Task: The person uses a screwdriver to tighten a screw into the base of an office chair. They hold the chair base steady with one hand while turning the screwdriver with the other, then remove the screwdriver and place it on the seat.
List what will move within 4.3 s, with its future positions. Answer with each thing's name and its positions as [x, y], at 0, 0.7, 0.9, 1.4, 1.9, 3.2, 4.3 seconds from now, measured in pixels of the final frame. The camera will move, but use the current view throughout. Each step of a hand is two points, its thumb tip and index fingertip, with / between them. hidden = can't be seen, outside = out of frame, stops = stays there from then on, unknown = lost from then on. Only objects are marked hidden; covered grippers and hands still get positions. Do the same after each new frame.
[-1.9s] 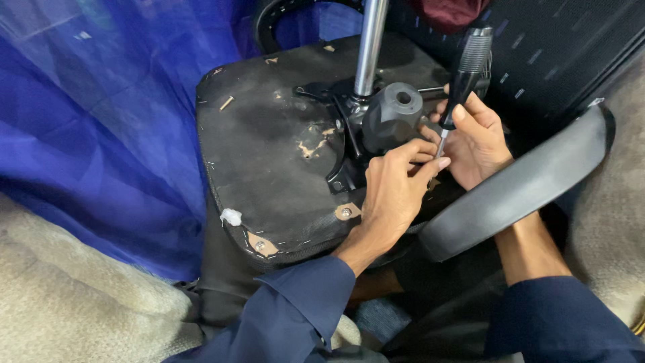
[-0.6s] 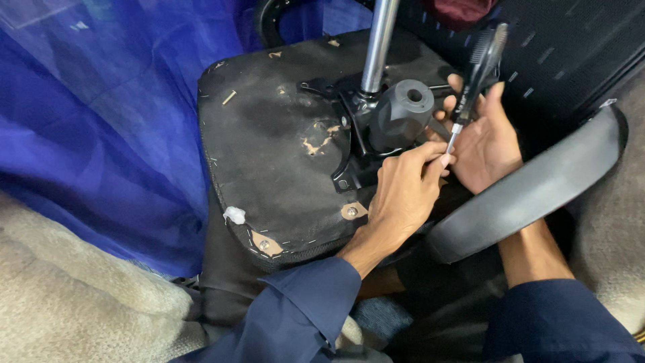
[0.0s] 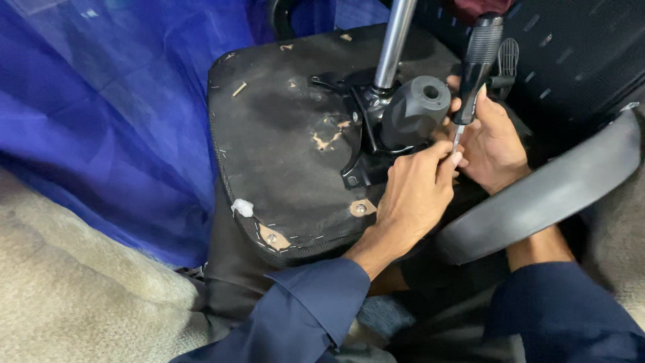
black-handled screwdriver: [470, 93] [464, 93] [468, 93] [466, 93] [483, 92] [474, 92] [473, 93]
left hand: [460, 150]/[461, 149] [456, 154]/[449, 149] [461, 156]/[456, 151] [465, 157]/[459, 152] [471, 163]/[469, 149] [462, 160]/[459, 153] [460, 157]/[459, 150]
right hand: [487, 95]/[453, 85] [484, 84]/[454, 86] [483, 94]/[453, 81] [487, 83]/[451, 84] [494, 93]/[471, 88] [492, 94]/[460, 82] [508, 87]/[461, 76]

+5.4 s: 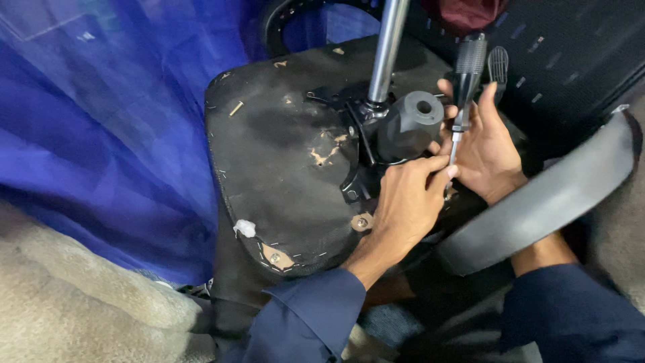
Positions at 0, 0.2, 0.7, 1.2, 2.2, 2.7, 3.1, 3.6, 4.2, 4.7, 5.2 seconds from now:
black-handled screwdriver: [463, 104] [468, 102] [467, 101] [463, 103] [473, 98] [463, 102] [469, 101] [468, 107] [472, 106] [481, 103] [467, 103]
left hand: [458, 167]/[452, 162] [464, 168]/[454, 157] [459, 168]/[451, 160] [453, 166]/[449, 164] [454, 166]/[449, 157] [459, 165]/[455, 163] [446, 168]/[447, 152] [439, 189]/[452, 150] [440, 192]/[452, 152] [446, 181]/[449, 158] [450, 186]/[448, 168]
right hand: [497, 89]/[444, 87] [493, 94]/[456, 90] [490, 91]/[454, 99] [483, 93]/[450, 101] [497, 85]/[448, 91] [503, 86]/[447, 85] [496, 83]/[456, 83] [495, 81]/[456, 80] [499, 85]/[462, 79] [518, 85]/[479, 77] [495, 83]/[449, 80]

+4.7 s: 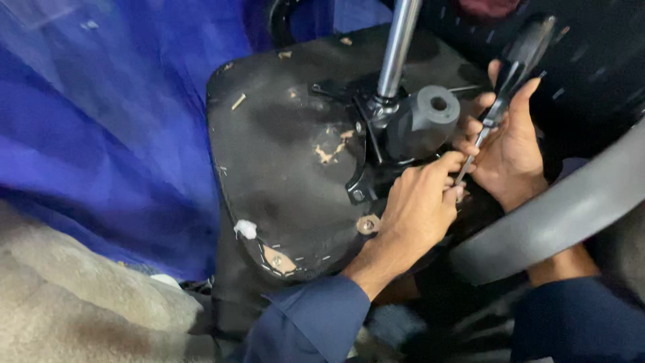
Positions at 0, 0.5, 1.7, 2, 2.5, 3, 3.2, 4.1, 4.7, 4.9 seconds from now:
black-handled screwdriver: [500, 103] [484, 103] [492, 104] [491, 104] [482, 107] [477, 106] [482, 105] [484, 102] [485, 103] [490, 105]
left hand: [462, 187]/[464, 162] [465, 193]/[463, 173] [480, 176]/[468, 169] [478, 172]/[472, 160] [478, 169]/[472, 158] [476, 170]/[463, 164] [477, 169]/[466, 158] [483, 177]/[467, 161] [478, 173]/[471, 161] [479, 168]/[481, 162]
right hand: [541, 83]/[497, 75] [515, 81]/[464, 78] [515, 96]/[482, 100] [526, 91]/[474, 93] [505, 98]/[478, 118] [499, 100]/[460, 95] [500, 100]/[466, 101] [508, 97]/[470, 96] [508, 102]/[474, 84] [519, 92]/[472, 86]

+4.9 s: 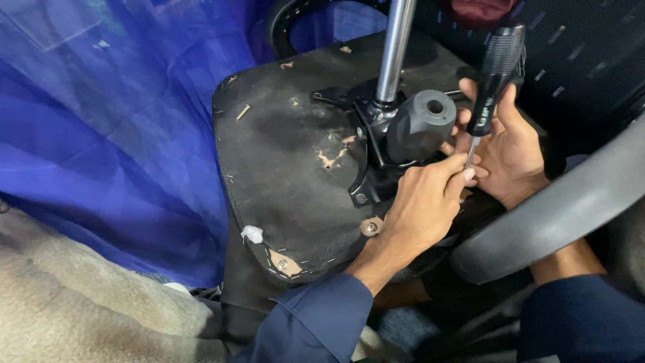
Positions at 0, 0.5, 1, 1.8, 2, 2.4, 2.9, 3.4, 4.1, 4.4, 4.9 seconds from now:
black-handled screwdriver: [485, 106] [475, 104] [479, 105] [473, 108] [468, 109] [485, 105] [480, 104] [481, 104] [483, 104] [473, 103] [473, 105]
left hand: [475, 167]/[477, 162] [470, 163]/[478, 158] [475, 170]/[476, 163] [475, 174]/[466, 165] [472, 166]/[477, 157] [480, 173]/[469, 158] [474, 174]/[463, 174] [467, 176]/[462, 179] [475, 171]/[469, 155] [468, 176]/[466, 170] [469, 174]/[472, 164]
right hand: [514, 92]/[467, 88] [509, 97]/[461, 93] [513, 94]/[462, 95] [491, 104]/[456, 91] [499, 99]/[457, 107] [509, 100]/[477, 105] [505, 92]/[472, 91] [507, 91]/[469, 95] [504, 102]/[470, 92] [488, 97]/[461, 94] [499, 100]/[460, 97]

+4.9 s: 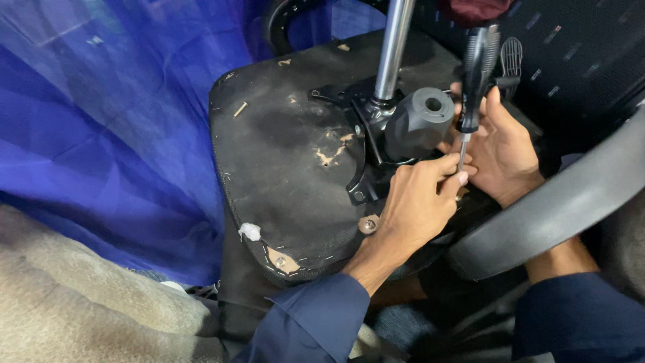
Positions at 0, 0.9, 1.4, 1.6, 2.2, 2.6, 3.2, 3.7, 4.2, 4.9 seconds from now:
left hand: [468, 172]/[471, 162] [469, 177]/[466, 163] [471, 169]/[463, 161] [471, 172]/[468, 165] [468, 169]/[464, 163] [469, 170]/[462, 163] [480, 167]/[467, 155] [476, 170]/[463, 164] [483, 175]/[465, 157] [454, 162]/[464, 156]
right hand: [498, 98]/[458, 95] [489, 99]/[460, 92] [492, 99]/[451, 91] [497, 92]/[451, 95] [489, 97]/[454, 100] [484, 98]/[453, 104] [488, 92]/[457, 95] [491, 96]/[459, 98] [484, 95]/[456, 110] [498, 83]/[461, 87]

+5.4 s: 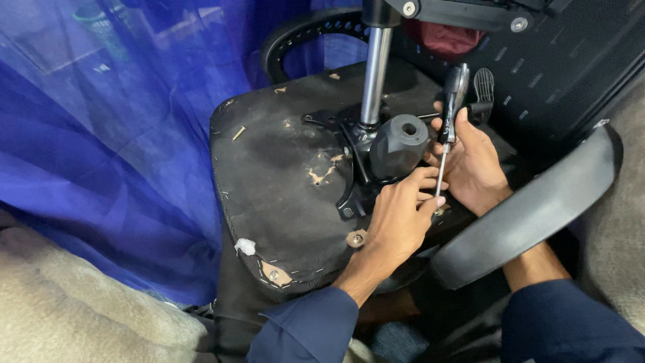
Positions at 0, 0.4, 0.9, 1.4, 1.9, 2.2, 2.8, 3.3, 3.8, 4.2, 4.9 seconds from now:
left hand: [442, 198]/[441, 172] [444, 201]/[440, 183] [448, 191]/[444, 182] [446, 191]/[443, 185] [445, 185]/[441, 178] [439, 187]/[441, 184] [438, 191]/[440, 187] [438, 188]/[435, 183] [439, 190]/[440, 183] [439, 190]/[444, 177] [448, 190]/[438, 173]
right hand: [467, 110]/[438, 106] [471, 111]/[437, 105] [485, 113]/[445, 111] [469, 120]/[440, 112] [461, 128]/[435, 119] [464, 120]/[432, 121] [466, 117]/[433, 118] [466, 119]/[429, 114] [466, 116]/[431, 115] [472, 117]/[432, 120] [471, 121]/[439, 125]

